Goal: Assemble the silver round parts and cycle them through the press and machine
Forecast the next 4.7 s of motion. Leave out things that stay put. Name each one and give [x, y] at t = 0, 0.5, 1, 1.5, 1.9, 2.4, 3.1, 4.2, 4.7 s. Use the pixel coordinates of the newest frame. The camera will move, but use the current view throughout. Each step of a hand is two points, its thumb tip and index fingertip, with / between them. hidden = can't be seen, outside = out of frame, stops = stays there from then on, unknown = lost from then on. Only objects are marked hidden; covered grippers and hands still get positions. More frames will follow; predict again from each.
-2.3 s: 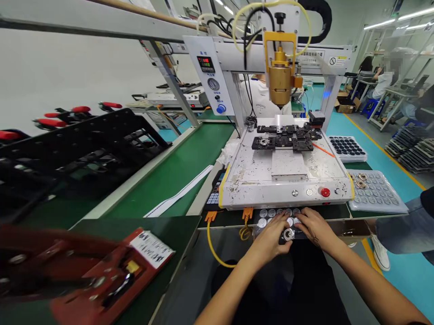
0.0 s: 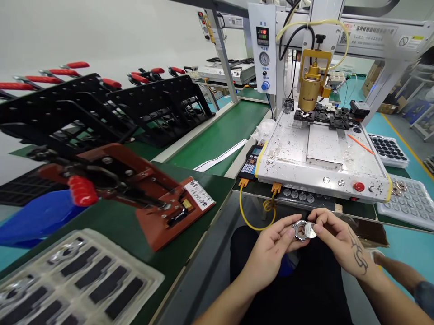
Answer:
silver round watch case: [300, 230] [305, 232] [303, 231] [305, 233] [305, 234] [304, 233] [292, 227] [212, 202] [192, 202]
silver round watch case: hidden hidden hidden hidden hidden hidden hidden [141, 232] [154, 223]
thin silver disc cover: [311, 230] [307, 233] [317, 228] [307, 234] [307, 235] [306, 234] [292, 227] [212, 202] [192, 202]
red-handled press lever: [83, 190] [83, 190] [83, 190] [83, 190] [83, 190] [83, 190] [83, 190] outside [36, 123]
left hand: [298, 229]/[303, 216] [302, 231]/[306, 218] [300, 228]/[304, 219] [304, 230]/[307, 218] [304, 233]/[309, 219] [308, 236]/[309, 221] [296, 229]/[293, 228] unknown
right hand: [314, 224]/[318, 234] [312, 227]/[317, 238] [323, 223]/[323, 233] [312, 228]/[317, 239] [311, 228]/[315, 240] [309, 229]/[316, 239] [295, 224]/[295, 227] [214, 211]/[209, 198] [192, 208]/[187, 201]

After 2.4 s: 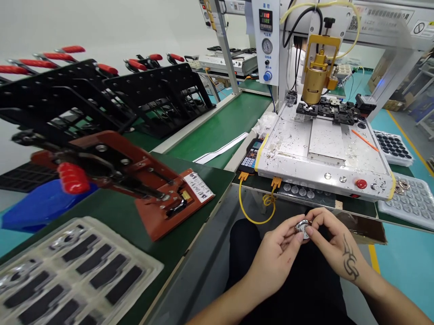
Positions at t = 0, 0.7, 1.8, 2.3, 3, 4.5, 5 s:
silver round watch case: [303, 229] [291, 222] [209, 194] [191, 194] [168, 211] [168, 211] hidden
silver round watch case: hidden hidden [136, 222] [151, 214] hidden hidden hidden
thin silver disc cover: [304, 230] [291, 222] [209, 194] [190, 194] hidden hidden hidden
red-handled press lever: [73, 178] [73, 178] hidden [66, 174] stops
left hand: [307, 232]/[309, 217] [295, 225]/[291, 223] unknown
right hand: [308, 226]/[315, 236] [294, 220]/[294, 223] [211, 204]/[206, 191] [190, 200]/[185, 193] [161, 210]/[182, 202] [261, 238]/[252, 229] [308, 237]/[299, 230]

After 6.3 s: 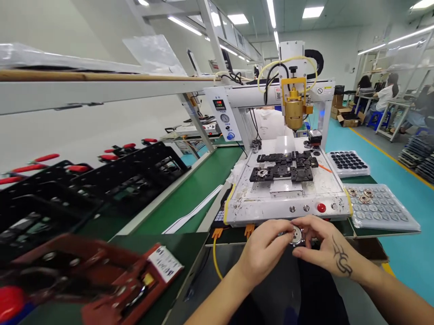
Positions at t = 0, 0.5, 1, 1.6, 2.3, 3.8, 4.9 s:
silver round watch case: [262, 172] [262, 172] [261, 171] [221, 170] [259, 231] [282, 250] [259, 275]
silver round watch case: [296, 237] [295, 206] [308, 182] [263, 172] [261, 173] [261, 173] hidden
thin silver disc cover: hidden hidden hidden hidden hidden [305, 249] [285, 274]
left hand: [289, 236]/[297, 238] [266, 187]/[269, 175] [263, 179]/[262, 173] [233, 177]/[232, 166] [262, 242]/[263, 228] [286, 260]/[284, 244] [252, 274]/[264, 259]
right hand: [292, 255]/[288, 227] [291, 216]/[293, 201] [305, 190]/[308, 179] [262, 178]/[265, 173] [340, 201]/[349, 202] [303, 246]/[301, 242] [285, 266]/[294, 277]

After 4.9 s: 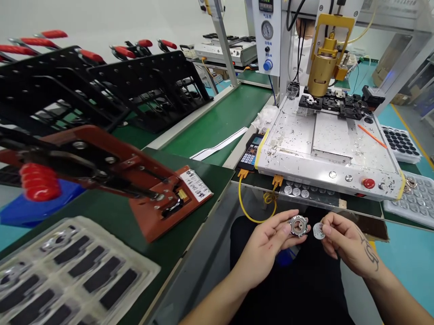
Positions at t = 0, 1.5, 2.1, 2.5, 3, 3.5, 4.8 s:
silver round watch case: [298, 226] [303, 232] [302, 227] [289, 221] [262, 226] [215, 184] [171, 204]
thin silver disc cover: [319, 231] [304, 234] [302, 228] [289, 222] [260, 229] [206, 188] [165, 207]
red-handled press lever: [40, 182] [40, 182] [40, 182] [40, 182] [40, 182] outside outside
left hand: [293, 223]/[300, 212] [301, 232]/[308, 216] [303, 234]/[304, 218] [290, 231]/[286, 215] [240, 228]/[241, 224] unknown
right hand: [323, 225]/[326, 236] [309, 228]/[313, 239] [305, 229]/[313, 234] [290, 223]/[293, 225] [268, 232]/[250, 220] [213, 198]/[209, 183] [175, 210]/[178, 207]

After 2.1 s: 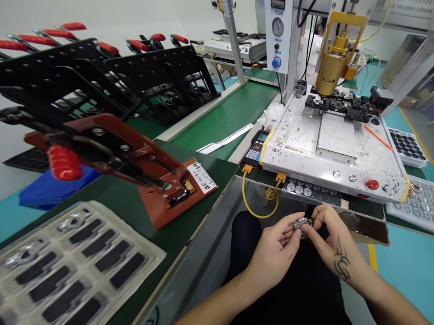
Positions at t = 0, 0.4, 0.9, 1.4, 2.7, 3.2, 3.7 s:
silver round watch case: [303, 224] [291, 216] [265, 219] [222, 176] [178, 195] [183, 196] [183, 196]
thin silver disc cover: [304, 224] [291, 217] [263, 222] [214, 179] [172, 196] [151, 209] hidden
red-handled press lever: [65, 162] [65, 162] [65, 162] outside [11, 82] [11, 82] outside
left hand: [304, 230]/[306, 215] [293, 226]/[288, 211] [245, 219]/[246, 215] unknown
right hand: [307, 225]/[314, 231] [293, 219]/[295, 221] [270, 226]/[255, 212] [220, 189]/[216, 174] [182, 200]/[184, 197] [149, 192]/[181, 185] outside

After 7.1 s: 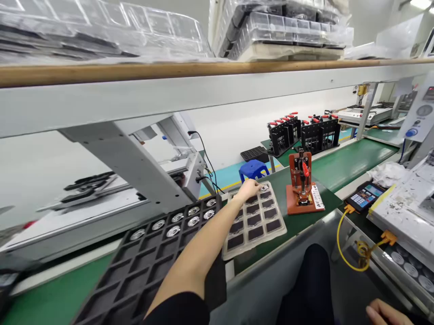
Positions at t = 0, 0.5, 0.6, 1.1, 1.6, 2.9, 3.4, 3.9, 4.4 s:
silver round watch case: outside outside outside outside outside [418, 182] [419, 244] [415, 288] [416, 283]
silver round watch case: [263, 188] [299, 201] [331, 223] outside outside outside outside stops
left hand: [264, 186]/[261, 185] [294, 200]/[293, 201] [322, 218]/[324, 223] outside outside [423, 195]/[428, 179] [417, 255]/[422, 241] [409, 296]/[423, 291] [411, 294]/[421, 286]

